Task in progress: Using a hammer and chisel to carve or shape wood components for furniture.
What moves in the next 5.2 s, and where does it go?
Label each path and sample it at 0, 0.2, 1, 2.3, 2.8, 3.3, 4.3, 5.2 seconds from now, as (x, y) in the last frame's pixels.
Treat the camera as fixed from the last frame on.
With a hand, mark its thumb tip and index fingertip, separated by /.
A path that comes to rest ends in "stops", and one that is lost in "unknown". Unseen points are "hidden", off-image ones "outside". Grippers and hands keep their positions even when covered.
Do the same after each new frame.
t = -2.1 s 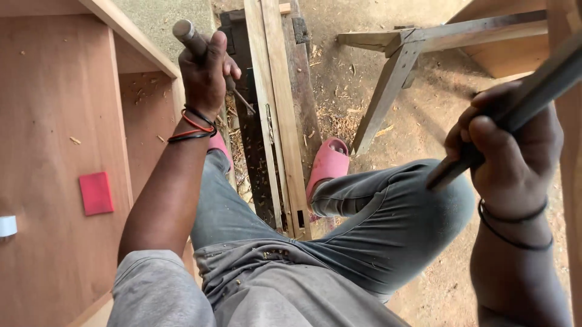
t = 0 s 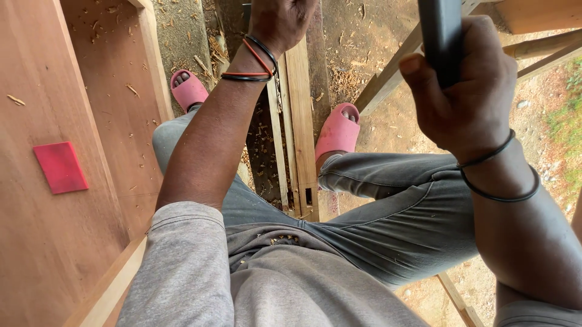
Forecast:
wood-handled chisel: hidden hidden outside outside outside outside (300, 45) outside
black-handled hammer: (441, 32) (365, 25) (422, 31) (414, 38) (416, 31) (448, 37) (380, 13) (413, 29)
right hand: (408, 65)/(439, 61) (372, 74)/(409, 62) (402, 73)/(436, 69) (398, 82)/(431, 72) (397, 75)/(421, 74) (412, 67)/(434, 64) (387, 85)/(409, 86) (411, 83)/(434, 83)

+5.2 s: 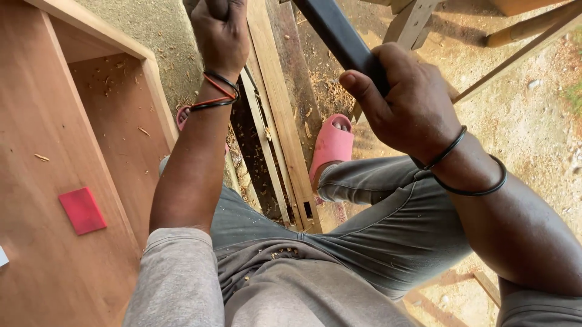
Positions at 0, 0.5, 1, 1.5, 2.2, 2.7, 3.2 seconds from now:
wood-handled chisel: (218, 10) (234, 16) (243, 33) (251, 32) (247, 26) (235, 15) (240, 46)
black-handled hammer: (336, 35) (336, 35) (297, 47) (296, 43) (304, 30) (305, 38) (330, 33)
left hand: outside/(234, 17) outside/(245, 24) (260, 17)/(259, 20) (271, 17)/(268, 29) (265, 14)/(261, 34) (251, 5)/(247, 27) outside/(235, 9)
right hand: (347, 79)/(372, 75) (346, 83)/(371, 77) (329, 99)/(353, 90) (330, 97)/(354, 91) (323, 93)/(347, 86) (329, 92)/(351, 92) (341, 77)/(362, 79)

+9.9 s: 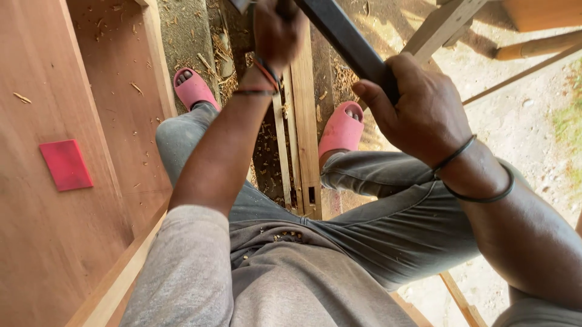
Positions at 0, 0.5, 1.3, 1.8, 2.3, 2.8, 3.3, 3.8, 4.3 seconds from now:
wood-handled chisel: (286, 10) (276, 50) (265, 99) (250, 42) (296, 175) (303, 196) (316, 241) (299, 168) (288, 143)
black-handled hammer: (341, 36) (370, 35) (407, 34) (411, 35) (499, 79) (572, 133) outside (550, 257) (525, 223)
right hand: (359, 87)/(389, 83) (376, 91)/(406, 86) (406, 91)/(435, 79) (410, 93)/(442, 81) (477, 99)/(499, 86) (546, 152)/(536, 156) outside/(559, 177) outside/(558, 238) (566, 194)/(541, 206)

